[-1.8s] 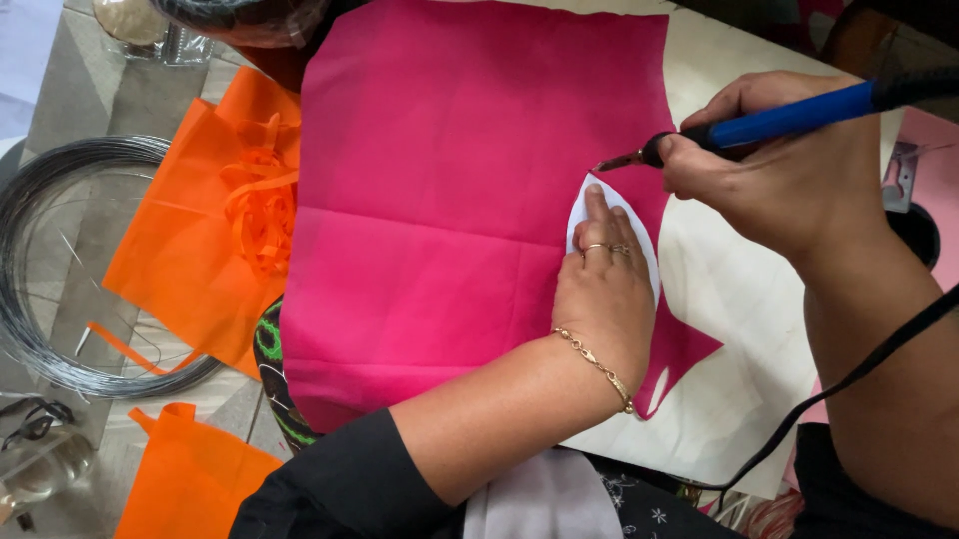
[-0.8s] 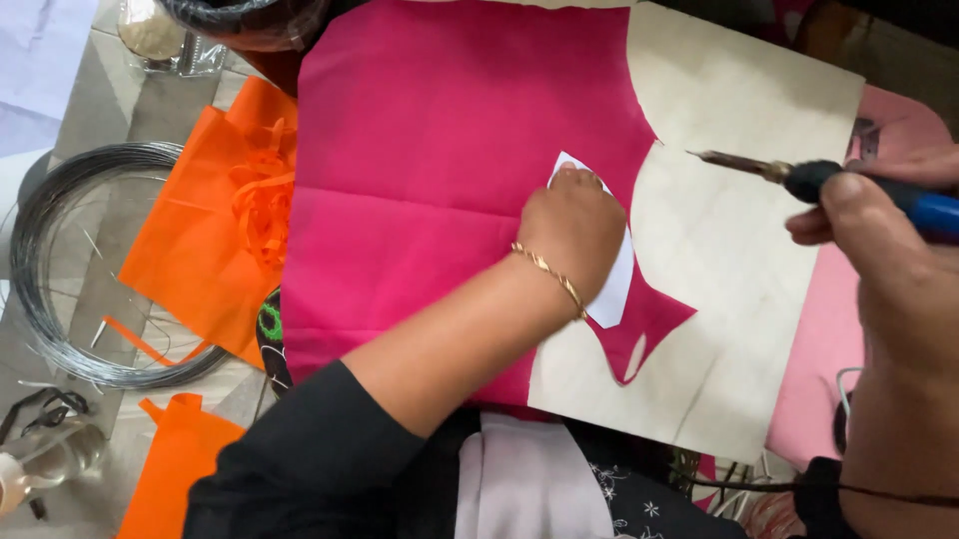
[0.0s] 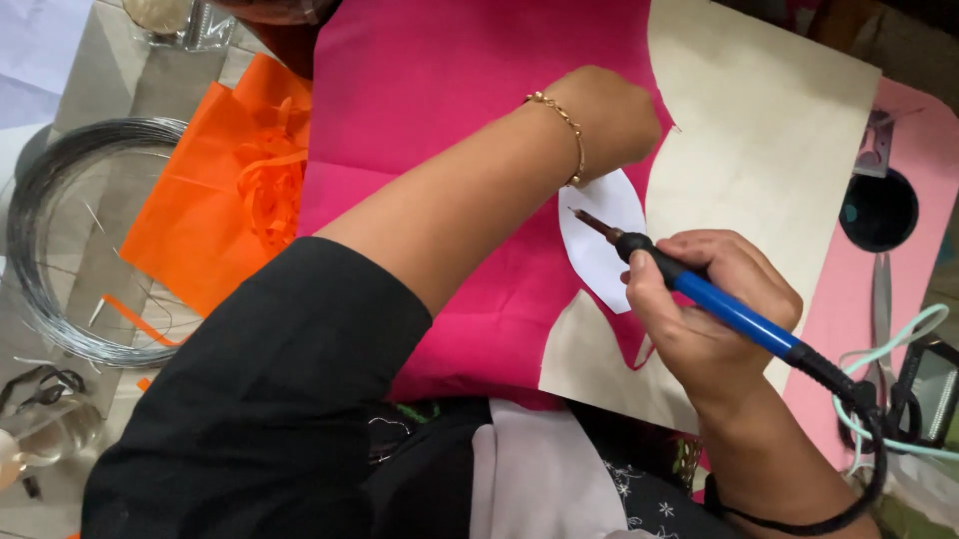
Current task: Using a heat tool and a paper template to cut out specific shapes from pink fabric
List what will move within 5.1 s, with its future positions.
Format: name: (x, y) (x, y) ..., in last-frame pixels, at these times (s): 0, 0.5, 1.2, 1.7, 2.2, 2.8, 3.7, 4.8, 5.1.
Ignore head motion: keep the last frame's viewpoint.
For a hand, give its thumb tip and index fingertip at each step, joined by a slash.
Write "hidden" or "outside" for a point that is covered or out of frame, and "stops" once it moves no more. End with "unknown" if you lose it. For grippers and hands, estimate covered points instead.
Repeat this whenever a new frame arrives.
blue and black soldering iron: (704, 293) (669, 262) (655, 232) (649, 196) (647, 216) (649, 228) (652, 248) (667, 272) (672, 278)
left hand: (587, 141)/(595, 155) (605, 135)/(621, 150) (610, 137)/(621, 150) (615, 135)/(617, 152) (610, 142)/(622, 154) (600, 149)/(629, 152) (594, 159)/(606, 162) (557, 216)/(588, 180) (565, 206)/(594, 179)
right hand: (641, 251)/(669, 258) (613, 220)/(634, 231) (605, 202)/(619, 211) (598, 188)/(614, 198) (594, 199)/(610, 205) (597, 208)/(612, 214) (600, 231)/(612, 238) (615, 258)/(628, 259) (611, 266)/(631, 262)

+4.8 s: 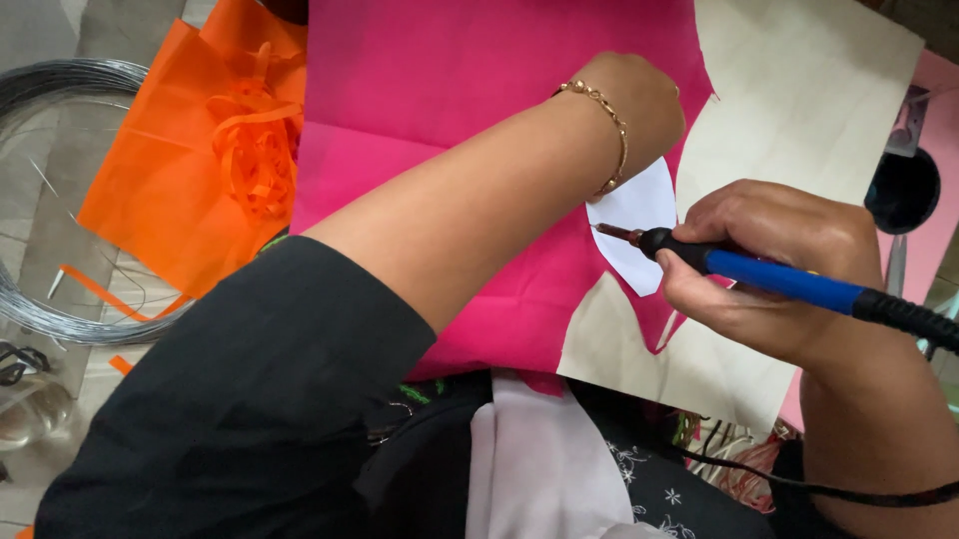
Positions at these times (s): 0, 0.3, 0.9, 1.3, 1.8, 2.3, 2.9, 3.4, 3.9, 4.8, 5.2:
blue and black soldering iron: (734, 266) (738, 273) (745, 286) (750, 294) (755, 298) (763, 299) (777, 309) (776, 319) (772, 326) (789, 328) (796, 335)
left hand: (583, 191)/(617, 153) (591, 181)/(623, 152) (594, 177)/(627, 150) (591, 179)/(626, 149) (608, 198)/(629, 176) (625, 188)/(621, 180) (620, 193)/(615, 173) (607, 193)/(610, 170) (612, 190)/(610, 175) (604, 192)/(610, 167) (603, 187)/(610, 163)
right hand: (672, 248)/(689, 250) (666, 256)/(691, 253) (665, 266)/(697, 267) (669, 275)/(702, 271) (669, 286)/(703, 279) (681, 285)/(709, 277) (695, 297)/(721, 286) (692, 303)/(723, 294) (686, 305)/(718, 293) (703, 306)/(734, 297) (708, 320)/(743, 303)

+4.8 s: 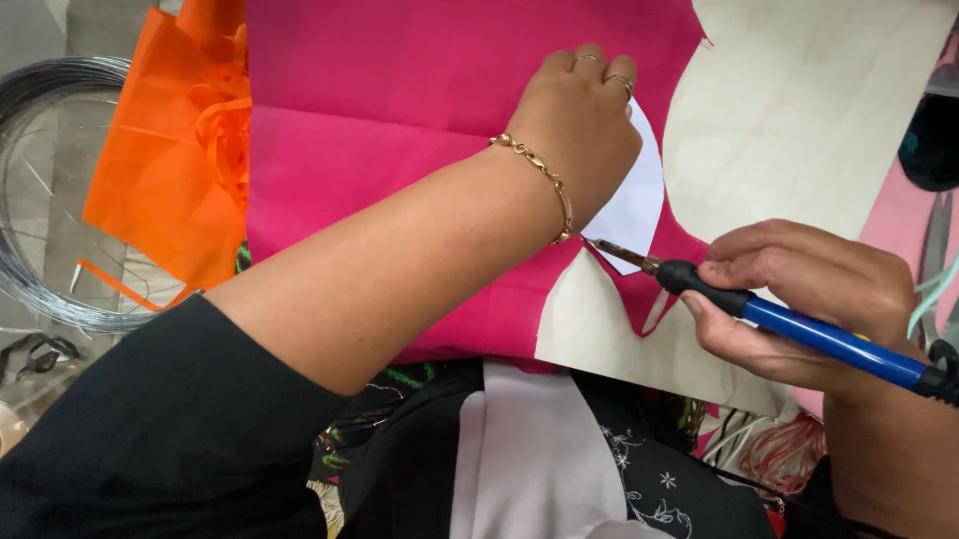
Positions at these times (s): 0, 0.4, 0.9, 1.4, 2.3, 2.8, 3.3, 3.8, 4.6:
blue and black soldering iron: (773, 317) (785, 324) (793, 329) (804, 334) (825, 355) (862, 362) (837, 348) (826, 340) (813, 334)
left hand: (588, 165)/(596, 136) (586, 160)/(597, 132) (587, 162)/(594, 136) (575, 170)/(593, 128) (576, 165)/(596, 126) (567, 202)/(605, 114) (600, 249)/(644, 102) stops
right hand: (677, 293)/(712, 282) (687, 307)/(726, 288) (698, 311)/(729, 290) (707, 314)/(738, 293) (726, 329)/(760, 320) (759, 338)/(796, 327) (738, 320)/(764, 308) (727, 314)/(757, 307) (716, 304)/(745, 300)

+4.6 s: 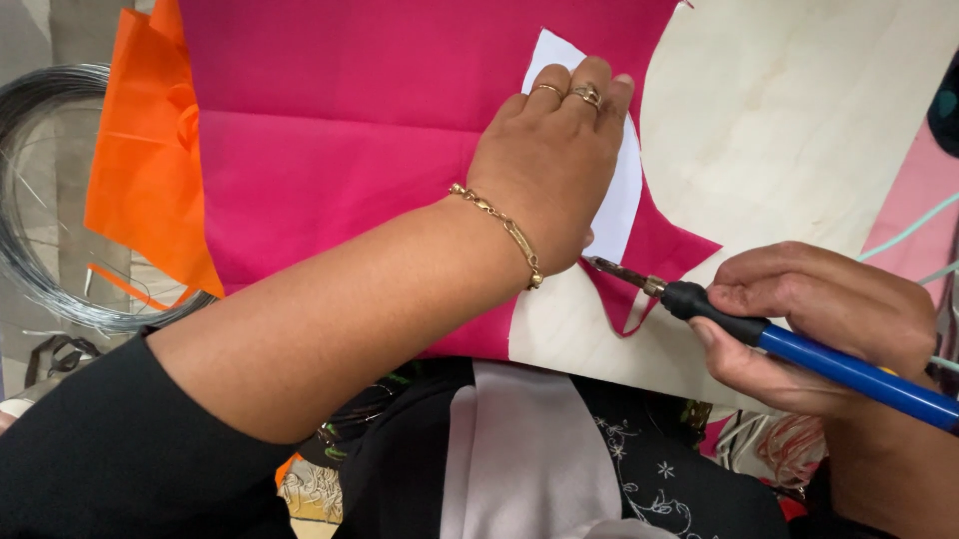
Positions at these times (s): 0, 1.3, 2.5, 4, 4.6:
blue and black soldering iron: (791, 347) (830, 378) (804, 372) (848, 310) (863, 307)
left hand: (579, 243)/(621, 79) (561, 196)/(616, 82) (557, 211)/(616, 82) (570, 221)/(619, 84) (567, 225)/(616, 83)
right hand: (686, 311)/(718, 307) (720, 339)/(754, 324) (697, 339)/(737, 326) (731, 301)/(784, 298) (742, 293)/(790, 296)

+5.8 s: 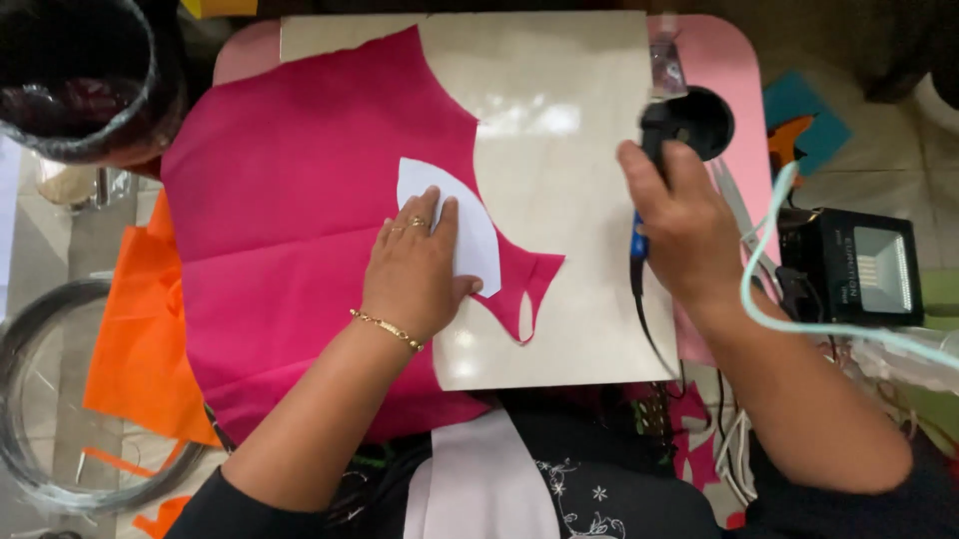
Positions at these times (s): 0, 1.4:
blue and black soldering iron: (644, 202) (649, 134)
right hand: (645, 171)/(629, 146) (499, 383)/(495, 321)

